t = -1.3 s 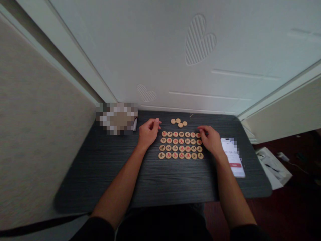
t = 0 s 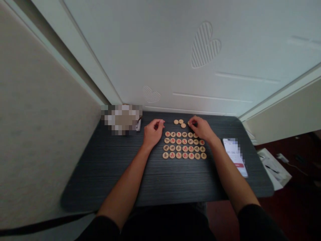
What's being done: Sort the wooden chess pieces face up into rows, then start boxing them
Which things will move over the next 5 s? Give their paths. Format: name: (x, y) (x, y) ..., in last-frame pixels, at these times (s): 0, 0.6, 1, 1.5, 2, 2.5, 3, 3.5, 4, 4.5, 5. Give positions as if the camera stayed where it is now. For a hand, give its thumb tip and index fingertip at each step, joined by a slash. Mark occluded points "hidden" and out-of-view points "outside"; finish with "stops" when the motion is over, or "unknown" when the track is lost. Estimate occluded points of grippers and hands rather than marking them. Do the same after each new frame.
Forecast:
round wooden chess piece, red character: (190, 124) (188, 129) (189, 131) (183, 133) (164, 122) (163, 130) (163, 133) stops
round wooden chess piece, black character: (183, 125) (183, 125) (183, 125) (183, 125) (183, 125) (183, 125) (183, 125) (183, 126) (188, 128) (184, 134) (181, 133)
left hand: (163, 122)/(165, 123) (165, 123)/(167, 123) (170, 125)/(172, 126) (182, 135)/(181, 132) (167, 123)/(164, 119) (166, 130)/(165, 128) (164, 131)/(165, 131) (164, 130)/(164, 129) (170, 129)/(170, 129) (180, 135)/(180, 132) (182, 136)/(180, 134)
right hand: (190, 124)/(189, 124) (192, 131)/(187, 129) (189, 134)/(187, 129) (185, 140)/(183, 133) (189, 135)/(185, 128) (197, 129)/(194, 126) (198, 128)/(194, 125) (182, 127)/(186, 126) (190, 130)/(187, 126) (187, 135)/(184, 131) (183, 140)/(182, 134)

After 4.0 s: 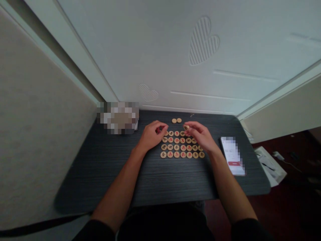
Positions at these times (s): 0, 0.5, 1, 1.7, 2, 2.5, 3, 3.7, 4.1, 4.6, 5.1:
round wooden chess piece, black character: (186, 127) (182, 133) (179, 132) (178, 132) (166, 128) (159, 140) stops
round wooden chess piece, red character: (179, 120) (179, 120) (179, 120) (179, 120) (179, 120) (179, 120) (179, 120) (181, 130) (179, 133) (177, 134) (170, 129)
left hand: (167, 128)/(168, 128) (178, 134)/(178, 131) (179, 135)/(178, 133) (179, 134)/(179, 134) (167, 131)/(166, 130) (161, 139)/(159, 139) (160, 130)/(158, 133) (169, 131)/(169, 132) (178, 137)/(178, 137) (177, 136)/(177, 138) (171, 133)/(170, 132)
right hand: (188, 129)/(185, 125) (185, 134)/(181, 130) (181, 139)/(179, 133) (180, 139)/(178, 132) (183, 135)/(180, 133) (186, 133)/(183, 131) (185, 126)/(183, 122) (183, 131)/(179, 126) (179, 136)/(179, 133) (181, 137)/(177, 133) (182, 137)/(178, 134)

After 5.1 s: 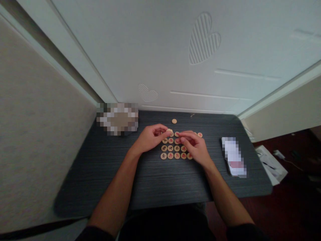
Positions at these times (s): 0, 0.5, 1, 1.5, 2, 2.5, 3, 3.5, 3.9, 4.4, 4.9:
round wooden chess piece, red character: (170, 131) (152, 146) (157, 148) stops
round wooden chess piece, black character: (174, 121) (174, 121) (174, 121) (174, 121) (178, 123) (180, 137) (178, 138) (176, 138) (177, 138) (176, 138) (167, 136)
left hand: (171, 134)/(170, 133) (153, 147)/(153, 146) (159, 150)/(153, 150) (159, 148)/(152, 150) (159, 146)/(152, 149) (178, 138)/(175, 137) (177, 139)/(174, 138) (177, 139)/(177, 138) (176, 140)/(177, 137) (177, 140)/(176, 138) (169, 139)/(169, 138)
right hand: (182, 139)/(178, 136) (186, 137)/(183, 134) (189, 134)/(185, 132) (172, 123)/(172, 118) (177, 124)/(175, 120) (179, 141)/(177, 134) (177, 144)/(176, 136) stops

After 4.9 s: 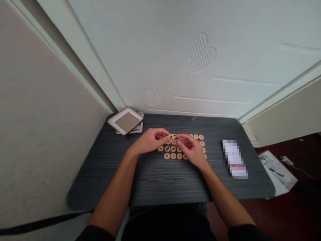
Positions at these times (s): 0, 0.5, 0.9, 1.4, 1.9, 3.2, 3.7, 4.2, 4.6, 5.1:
round wooden chess piece, black character: (170, 137) (158, 156) (158, 157) (159, 156) (159, 156) (158, 156) (159, 156) hidden hidden hidden
left hand: (171, 139)/(171, 139) (158, 156)/(158, 154) (157, 158)/(159, 155) (159, 160)/(159, 154) (158, 160)/(159, 155) (160, 161)/(164, 156) (160, 161)/(163, 155) (168, 164)/(171, 158) (169, 163)/(174, 157) (171, 165)/(177, 156)
right hand: (177, 144)/(176, 136) (193, 152)/(190, 149) (200, 158)/(196, 155) (202, 159)/(198, 156) (205, 161)/(205, 156) (204, 165)/(199, 158) (204, 164)/(200, 158) (204, 160)/(203, 153) (201, 165)/(198, 158) (198, 166)/(195, 158)

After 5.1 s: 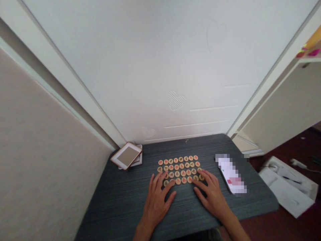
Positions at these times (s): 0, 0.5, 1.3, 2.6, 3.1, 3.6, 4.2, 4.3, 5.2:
brown-edged box lid with white border: (126, 155) (126, 155) (126, 156) (114, 160) (132, 156) (130, 157) stops
white box tray with folded paper board: (136, 159) (136, 159) (136, 159) (143, 152) (198, 168) (204, 168) (185, 177) (181, 180) (183, 206)
left hand: (172, 192)/(176, 181) (173, 192)/(177, 180) (134, 164)/(130, 160) (115, 177)/(115, 172) (140, 163)/(138, 159) (131, 173)/(133, 164) (148, 179)/(144, 167) (161, 188)/(157, 173) (176, 210)/(173, 192)
right hand: (197, 189)/(192, 181) (191, 190)/(185, 182) (194, 186)/(191, 179) (151, 163)/(150, 159) (207, 192)/(203, 184) (212, 192)/(209, 184) (200, 199)/(194, 191) (197, 203)/(190, 195) (193, 214)/(187, 202)

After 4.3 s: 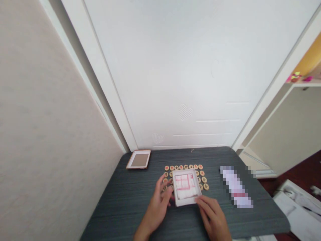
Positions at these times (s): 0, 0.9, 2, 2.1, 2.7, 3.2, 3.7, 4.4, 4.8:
white box tray with folded paper board: (186, 187) (187, 210) (189, 218) (189, 216) (186, 218) (185, 217) (185, 217) stops
left hand: (168, 188)/(164, 175) (181, 211)/(179, 194) (181, 202)/(183, 199) (182, 202)/(183, 198) (178, 203)/(180, 201) (178, 203)/(180, 203) (177, 203)/(179, 203) (180, 200)/(179, 207) (176, 197)/(178, 203)
right hand: (202, 210)/(195, 201) (198, 214)/(192, 205) (196, 202)/(192, 203) (196, 200)/(192, 201) (193, 200)/(188, 203) (192, 200)/(188, 201) (191, 199)/(188, 205) (185, 200)/(187, 208) (188, 196)/(186, 205)

